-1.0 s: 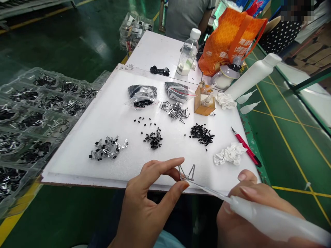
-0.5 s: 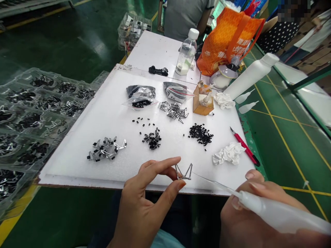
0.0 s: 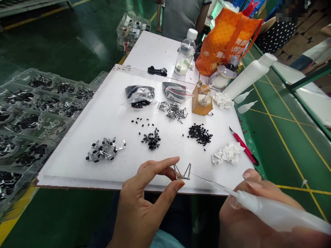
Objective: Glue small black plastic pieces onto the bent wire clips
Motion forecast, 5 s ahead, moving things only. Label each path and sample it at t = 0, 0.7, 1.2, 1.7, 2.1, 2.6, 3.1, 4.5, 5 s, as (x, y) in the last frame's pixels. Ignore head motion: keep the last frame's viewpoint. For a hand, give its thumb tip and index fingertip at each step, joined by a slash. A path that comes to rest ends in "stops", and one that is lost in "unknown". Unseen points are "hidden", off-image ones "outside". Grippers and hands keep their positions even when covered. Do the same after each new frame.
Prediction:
translucent glue bottle with long nozzle: (279, 214) (276, 213) (275, 211) (203, 156) (181, 140) (166, 130) (203, 161) (214, 182) (213, 185)
bent wire clip: (183, 174) (182, 173) (181, 173) (181, 173) (167, 175) (149, 171) (159, 166) (178, 169) (182, 171)
small black plastic piece: hidden hidden hidden hidden hidden hidden (194, 154) (199, 171) (198, 173)
left hand: (177, 177)/(182, 158) (176, 177)/(181, 159) (176, 176)/(179, 159) (176, 177)/(180, 159) (163, 175)/(166, 157) (144, 172)/(149, 155) (155, 167)/(158, 151) (174, 173)/(180, 168) (175, 175)/(183, 173)

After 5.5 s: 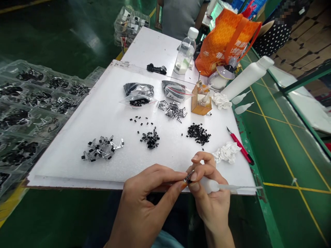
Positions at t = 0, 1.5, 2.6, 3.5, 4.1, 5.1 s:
translucent glue bottle with long nozzle: (209, 185) (209, 181) (256, 118) (240, 164) (244, 97) (220, 143)
bent wire clip: (189, 177) (188, 175) (174, 167) (174, 167) (166, 162) (176, 169)
small black plastic piece: (188, 180) (187, 177) (167, 164) (169, 165) (161, 159) (174, 172)
thin metal needle: (199, 79) (199, 79) (244, 99) (208, 153) (220, 88) (201, 75)
left hand: (183, 183)/(195, 179) (184, 181)/(192, 178) (168, 165)/(165, 166) (172, 166)/(169, 165) (164, 161)/(160, 166) (167, 172)/(175, 172)
right hand: (185, 181)/(189, 181) (191, 177)/(198, 167) (258, 93)/(245, 97) (245, 142)/(232, 146) (239, 79)/(230, 87) unknown

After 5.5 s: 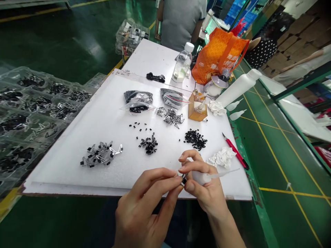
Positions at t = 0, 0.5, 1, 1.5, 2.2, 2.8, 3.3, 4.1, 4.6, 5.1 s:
translucent glue bottle with long nozzle: (201, 177) (197, 146) (197, 143) (210, 180) (209, 189) (201, 190) stops
bent wire clip: (184, 179) (165, 166) (161, 171) (163, 166) (171, 172) (172, 172) (176, 172) (181, 178) (186, 178) (183, 178)
small black plastic piece: (184, 181) (160, 164) (157, 165) (157, 163) (163, 169) (164, 168) (169, 172) (175, 181) (179, 185) (178, 183)
small black plastic piece: hidden hidden (181, 140) (205, 169) (201, 176) (196, 173) (191, 177) (185, 181) (187, 179) (185, 178)
left hand: (174, 182)/(184, 183) (163, 166)/(160, 168) (160, 162)/(153, 154) (162, 164)/(154, 153) (170, 170)/(169, 158) (172, 171)/(170, 160) (173, 176)/(174, 159) (174, 185)/(182, 168) (176, 186)/(188, 171) (174, 185)/(188, 169)
right hand: (182, 182)/(177, 172) (184, 145)/(182, 141) (183, 139)/(183, 142) (205, 166)/(201, 166) (202, 175)/(200, 173) (196, 174)/(194, 172) (189, 177)/(191, 176) (185, 183)/(190, 182) (188, 180)/(192, 181) (185, 177)/(193, 166)

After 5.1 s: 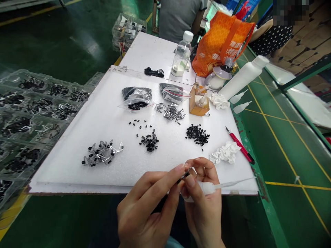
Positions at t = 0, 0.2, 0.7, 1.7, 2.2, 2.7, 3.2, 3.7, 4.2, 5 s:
translucent glue bottle with long nozzle: (204, 189) (202, 188) (216, 98) (236, 168) (248, 114) (215, 142) (205, 180) (204, 182) (205, 183) (212, 177)
bent wire clip: (184, 176) (180, 172) (160, 164) (168, 173) (166, 173) (168, 173) (183, 181) (184, 182) (188, 181) (101, 154)
small black plastic piece: (178, 181) (175, 176) (152, 164) (161, 178) (158, 178) (160, 179) hidden hidden hidden hidden
small black plastic piece: (186, 175) (184, 172) (166, 165) (172, 172) (170, 172) (172, 173) (185, 181) (186, 182) (189, 182) hidden
thin metal needle: (195, 79) (195, 79) (195, 79) (202, 161) (228, 98) (194, 76) stops
left hand: (174, 183)/(188, 167) (174, 182)/(181, 164) (157, 165)/(153, 153) (154, 177)/(162, 170) (153, 178)/(160, 171) (155, 179)/(161, 172) (166, 184)/(180, 179) (166, 184)/(182, 181) (167, 187)/(183, 185) (93, 157)/(92, 149)
right hand: (186, 174)/(195, 162) (186, 175)/(193, 160) (201, 94)/(205, 93) (242, 148)/(227, 154) (247, 95)/(236, 101) (194, 134)/(187, 126) (181, 184)/(180, 179) (180, 188)/(182, 181) (184, 191)/(184, 181) (204, 160)/(201, 159)

